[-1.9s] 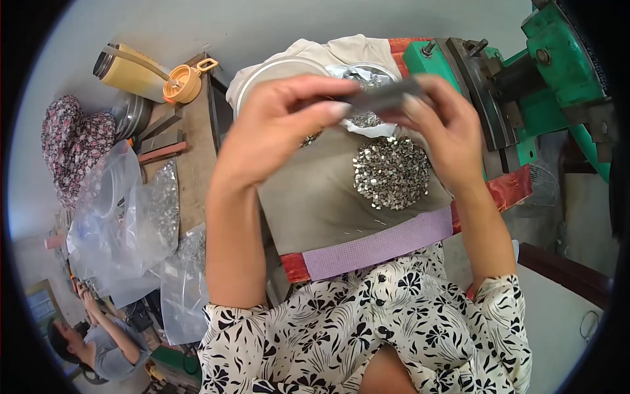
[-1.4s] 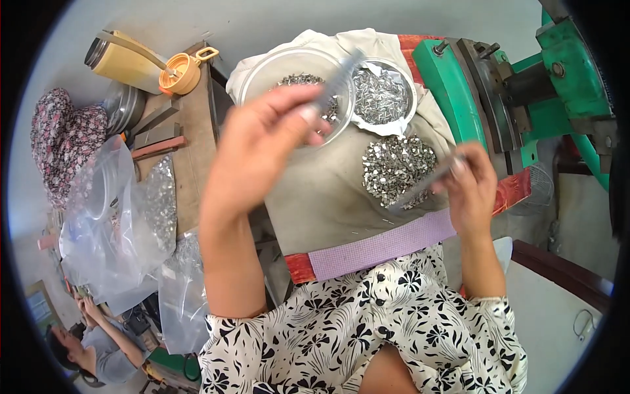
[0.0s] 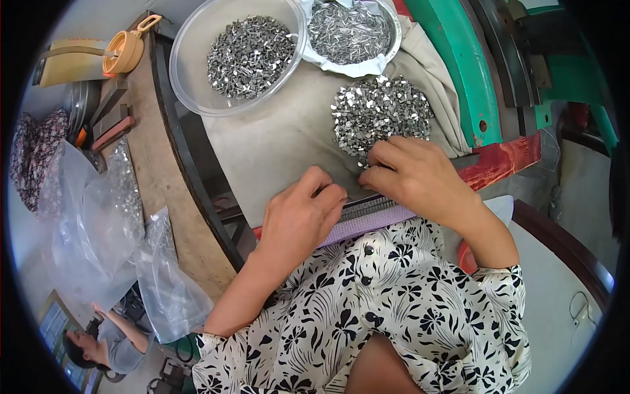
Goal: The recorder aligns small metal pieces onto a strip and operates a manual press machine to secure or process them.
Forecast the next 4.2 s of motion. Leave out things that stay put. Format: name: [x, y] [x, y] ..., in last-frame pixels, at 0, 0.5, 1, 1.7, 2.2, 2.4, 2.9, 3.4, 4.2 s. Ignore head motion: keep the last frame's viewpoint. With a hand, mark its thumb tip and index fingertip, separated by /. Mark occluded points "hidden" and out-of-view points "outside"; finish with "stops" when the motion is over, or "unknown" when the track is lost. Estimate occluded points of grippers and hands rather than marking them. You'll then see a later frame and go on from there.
left hand: [335, 204]/[336, 198] [316, 207]/[315, 199] [314, 208]/[308, 202] [362, 72]/[358, 73] [356, 169]/[358, 160] [358, 170]/[357, 162] [345, 172]/[347, 164] [325, 185]/[327, 176] [319, 192]/[321, 181]
right hand: [378, 187]/[374, 180] [377, 180]/[383, 172] [382, 192]/[382, 185] [389, 67]/[397, 60] [379, 188]/[376, 181] [376, 185]/[374, 175] [385, 67]/[391, 58] [388, 176]/[383, 166] [369, 167]/[366, 160]

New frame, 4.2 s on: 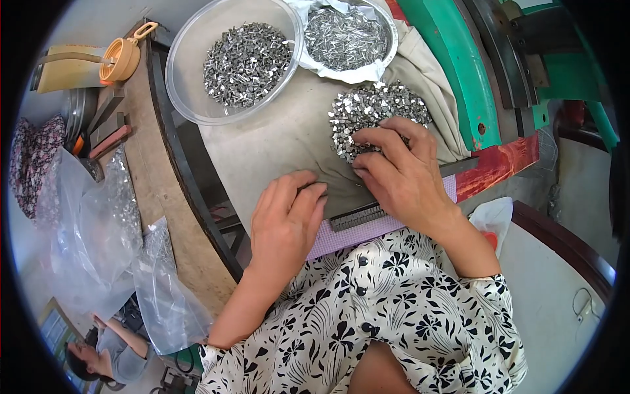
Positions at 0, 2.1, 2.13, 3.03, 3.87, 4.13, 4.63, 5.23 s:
left hand: [317, 201]/[318, 190] [334, 237]/[330, 225] [333, 237]/[330, 225] [346, 233]/[338, 222] [351, 230]/[347, 220] [350, 230]/[348, 221] [347, 237]/[338, 224] [344, 235]/[341, 222]
right hand: [366, 175]/[364, 168] [367, 223]/[363, 215] [370, 220]/[365, 211] [373, 181]/[370, 175] [370, 191]/[373, 186] [379, 222]/[377, 214] [382, 184]/[380, 179] [371, 231]/[370, 224]

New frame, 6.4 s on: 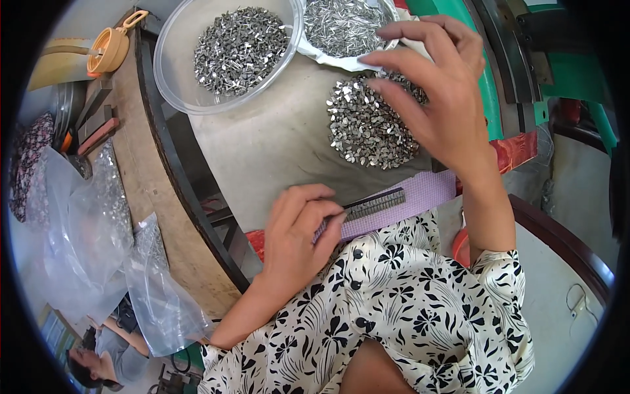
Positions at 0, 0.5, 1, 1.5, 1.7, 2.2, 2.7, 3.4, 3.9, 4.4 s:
grooved dark metal jig strip: [367, 207] [365, 208] [359, 212] [354, 211] [356, 211] [364, 207] [362, 207] stops
left hand: [334, 220]/[330, 210] [310, 193]/[308, 185] [314, 190]/[309, 182] [312, 215]/[307, 208] [309, 217]/[304, 211] [327, 225]/[324, 217] [340, 226]/[337, 216] stops
right hand: [384, 94]/[375, 75] [381, 373]/[370, 369] [375, 225]/[365, 214] [366, 224]/[360, 217] [361, 226]/[354, 220] [390, 182]/[387, 171] [374, 174]/[370, 166] [371, 177]/[370, 170] [381, 214]/[381, 206] [362, 169]/[363, 162]

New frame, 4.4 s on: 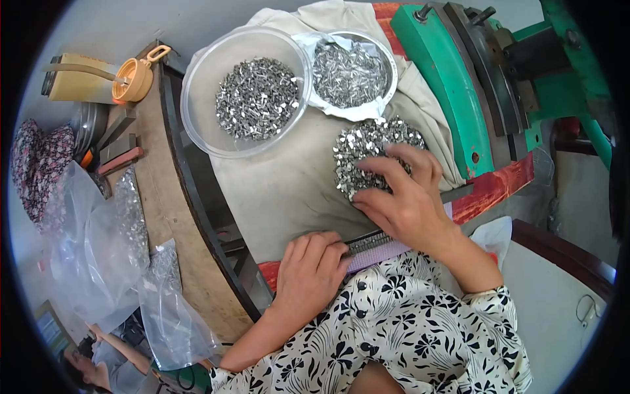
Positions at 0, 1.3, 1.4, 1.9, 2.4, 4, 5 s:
left hand: [344, 261]/[341, 250] [352, 261]/[347, 245] [357, 258]/[355, 244] [355, 256]/[354, 244] [357, 257]/[354, 241] [355, 262]/[351, 254] [364, 262]/[360, 247]
right hand: [366, 207]/[366, 200] [390, 244]/[390, 238] [389, 247]/[388, 240] [368, 212]/[365, 207] [388, 245]/[389, 236] [372, 222]/[369, 217] [375, 219]/[376, 215]

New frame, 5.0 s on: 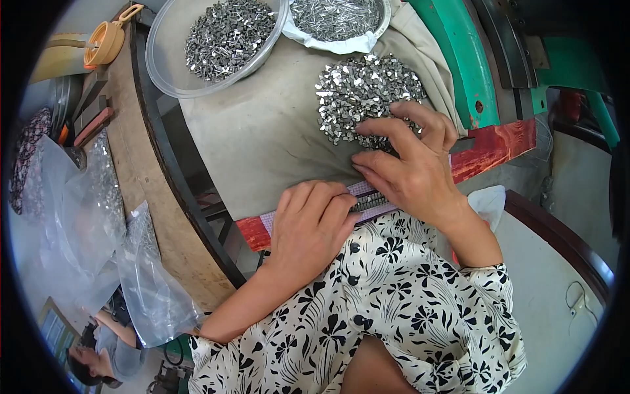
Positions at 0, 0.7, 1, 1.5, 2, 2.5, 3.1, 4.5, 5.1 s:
grooved dark metal jig strip: [362, 203] [370, 199] [363, 202] [377, 197] [370, 199] [364, 201] [353, 206] stops
left hand: [353, 218]/[349, 201] [362, 214]/[358, 202] [356, 219]/[350, 202] [368, 212]/[367, 201] [363, 212]/[361, 201] [356, 218]/[355, 203] [323, 173]/[325, 160] [324, 166]/[324, 155] [320, 160]/[323, 149]
right hand: [365, 169]/[367, 165] [385, 183]/[382, 171] [370, 165]/[374, 158] [394, 189]/[399, 182] [387, 167]/[381, 156] [378, 159]/[376, 151] [386, 166]/[382, 158] [373, 157]/[370, 148] [375, 157]/[372, 148]

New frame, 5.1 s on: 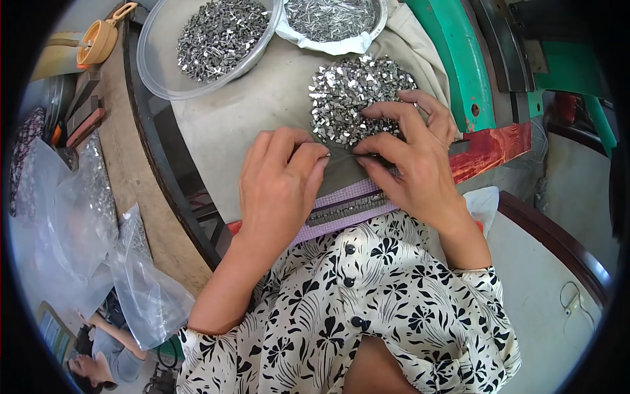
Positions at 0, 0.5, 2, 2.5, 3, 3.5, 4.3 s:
grooved dark metal jig strip: [345, 209] [345, 209] [355, 205] [359, 202] [352, 206] [347, 212] [343, 189]
left hand: [313, 162]/[317, 151] [309, 171]/[308, 162] [354, 219]/[352, 200] [349, 222]/[350, 204] [335, 230]/[351, 209] [309, 233]/[311, 209] [311, 213]/[309, 195]
right hand: [369, 159]/[366, 150] [339, 152]/[337, 144] [400, 205]/[399, 195] [385, 214]/[382, 204] [402, 212]/[400, 201] [384, 217]/[384, 196] [369, 205]/[363, 187]

